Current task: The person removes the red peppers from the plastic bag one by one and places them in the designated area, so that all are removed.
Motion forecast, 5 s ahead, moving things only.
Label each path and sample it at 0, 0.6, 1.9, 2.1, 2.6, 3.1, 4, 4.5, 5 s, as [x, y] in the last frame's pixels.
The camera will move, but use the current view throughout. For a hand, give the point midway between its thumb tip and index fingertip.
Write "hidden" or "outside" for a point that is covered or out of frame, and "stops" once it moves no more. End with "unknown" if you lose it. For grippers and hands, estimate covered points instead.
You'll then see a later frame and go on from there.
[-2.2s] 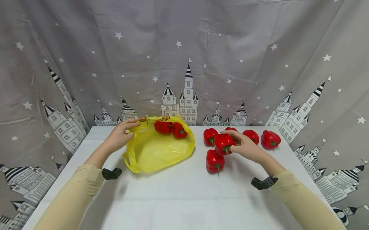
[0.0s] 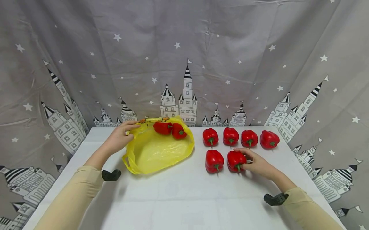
red bell pepper: [179, 132] [179, 132] [179, 132] [179, 132] [179, 132] [180, 130] [179, 128] [173, 138] [169, 148]
right hand: [230, 157] [237, 150] [176, 139] [174, 137] [173, 133] [175, 132] [168, 128] [169, 134] [165, 143]

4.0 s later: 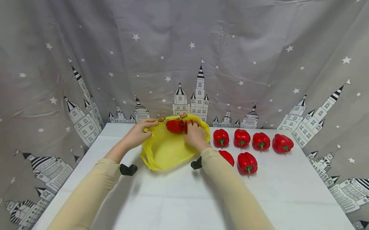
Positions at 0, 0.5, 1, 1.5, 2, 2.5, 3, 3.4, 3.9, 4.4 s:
red bell pepper: [190, 127] [184, 136] [180, 145] [177, 147] [176, 147] [175, 147] [175, 147] [179, 143] [193, 139] [215, 139]
right hand: [179, 127] [180, 132] [176, 141] [170, 145] [169, 144] [167, 144] [167, 143] [171, 140] [186, 136] [207, 137]

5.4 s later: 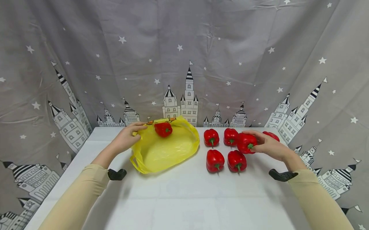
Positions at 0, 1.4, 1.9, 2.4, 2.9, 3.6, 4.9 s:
red bell pepper: [246, 143] [259, 160] stops
right hand: [239, 142] [251, 158] [252, 158] [256, 157] [264, 151] [233, 139] [167, 140]

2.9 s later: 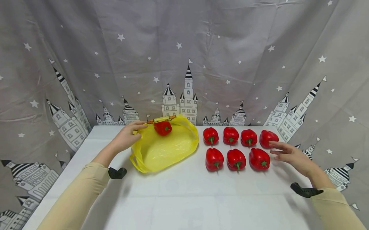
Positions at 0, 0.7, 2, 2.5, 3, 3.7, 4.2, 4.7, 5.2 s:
red bell pepper: [163, 128] [163, 128] [163, 128] [163, 128] [162, 126] [162, 130] [164, 138] [165, 141] [164, 143]
right hand: [263, 149] [232, 138] [167, 139] [161, 129] [157, 127] [158, 132] [160, 139] [164, 133] [161, 140]

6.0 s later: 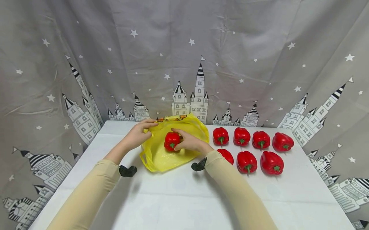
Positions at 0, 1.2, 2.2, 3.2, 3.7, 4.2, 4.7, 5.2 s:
red bell pepper: [172, 142] [172, 142] [192, 138] [252, 135] [280, 139] [297, 151] [296, 161] [295, 161]
right hand: [166, 138] [165, 138] [186, 136] [245, 134] [273, 135] [288, 146] [289, 157] [288, 157]

